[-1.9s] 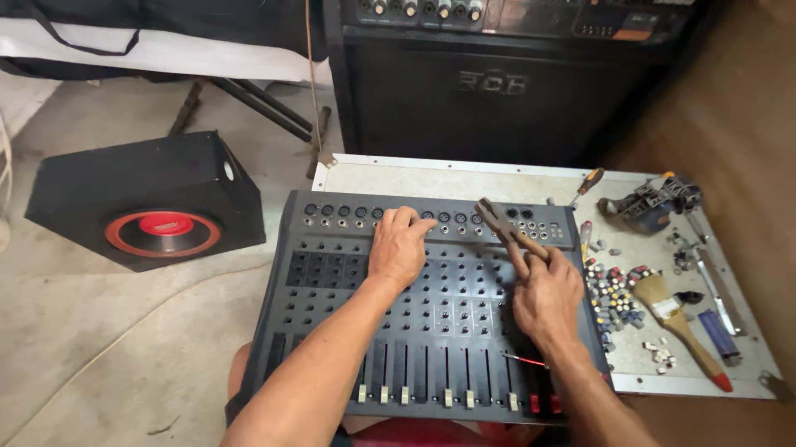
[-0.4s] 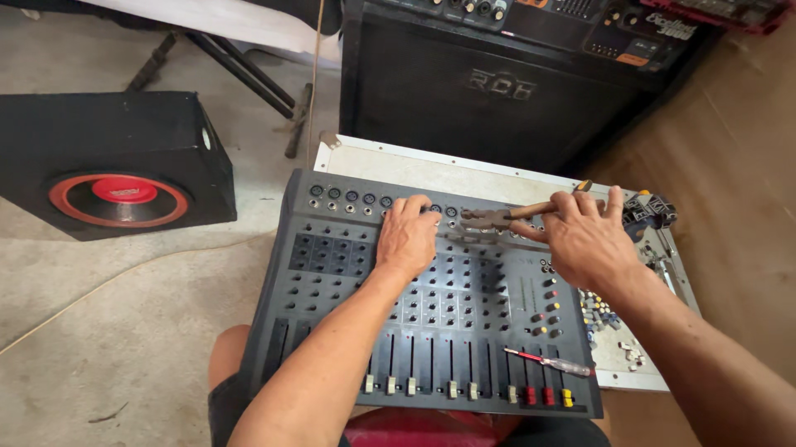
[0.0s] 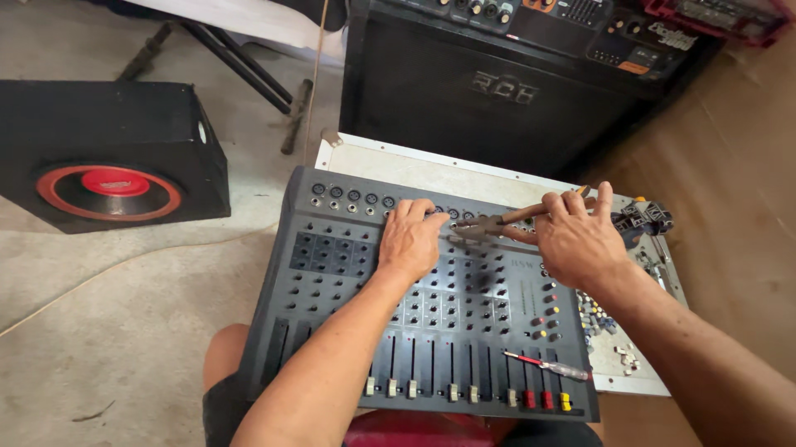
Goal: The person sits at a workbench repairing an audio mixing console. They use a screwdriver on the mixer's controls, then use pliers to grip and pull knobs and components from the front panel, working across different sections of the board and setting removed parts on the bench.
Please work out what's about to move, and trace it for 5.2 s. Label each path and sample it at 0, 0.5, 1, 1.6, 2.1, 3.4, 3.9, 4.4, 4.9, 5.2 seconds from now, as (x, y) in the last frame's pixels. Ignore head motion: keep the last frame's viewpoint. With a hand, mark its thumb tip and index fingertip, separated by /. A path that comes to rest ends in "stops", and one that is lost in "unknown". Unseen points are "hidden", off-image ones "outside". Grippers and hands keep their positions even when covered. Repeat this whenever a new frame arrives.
rusty pliers with brown handles: (504, 223) (503, 218) (487, 204) (494, 205) (501, 200) (514, 242) (510, 246) (502, 245) (499, 244) (505, 240)
left hand: (438, 229)/(447, 219) (437, 232)/(450, 219) (440, 233)/(454, 220) (445, 234)/(456, 222) (448, 234)/(453, 222) (436, 229)/(438, 225) stops
right hand: (551, 240)/(549, 228) (540, 225)/(549, 210) (513, 217)/(508, 196) (501, 214)/(497, 198) (510, 211)/(531, 191) (514, 272)/(523, 251) (512, 276)/(520, 257) (510, 273)/(516, 256) (510, 276)/(516, 256) (513, 269)/(516, 249)

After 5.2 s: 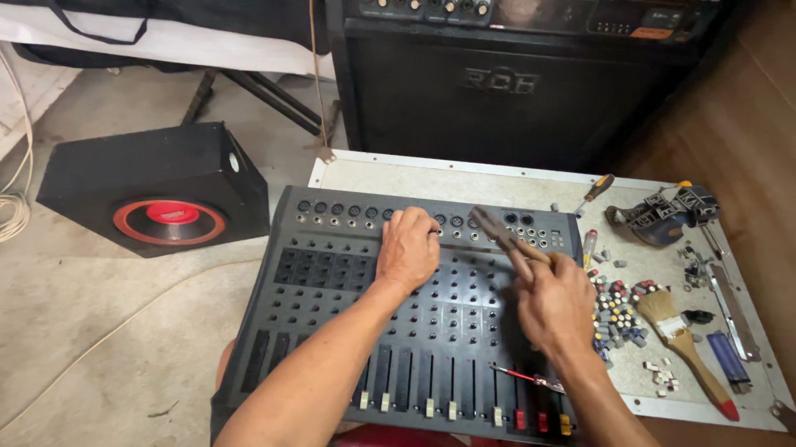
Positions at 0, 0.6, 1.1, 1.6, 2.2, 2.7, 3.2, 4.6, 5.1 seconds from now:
rusty pliers with brown handles: (509, 242) (445, 275) (425, 272) (419, 263) (416, 261) (444, 272) (517, 262) (520, 249) (519, 249)
left hand: (432, 235)/(436, 230) (412, 239)/(414, 246) (384, 295)/(384, 283) (375, 280)/(380, 264) (371, 271)/(376, 260) (424, 300)/(418, 294) (435, 237)/(436, 228) stops
right hand: (518, 274)/(523, 251) (438, 320)/(423, 283) (411, 317)/(402, 276) (404, 296)/(397, 264) (395, 280)/(390, 266) (462, 298)/(433, 279) (496, 310)/(489, 281) (508, 293)/(512, 271) (508, 293)/(510, 271)

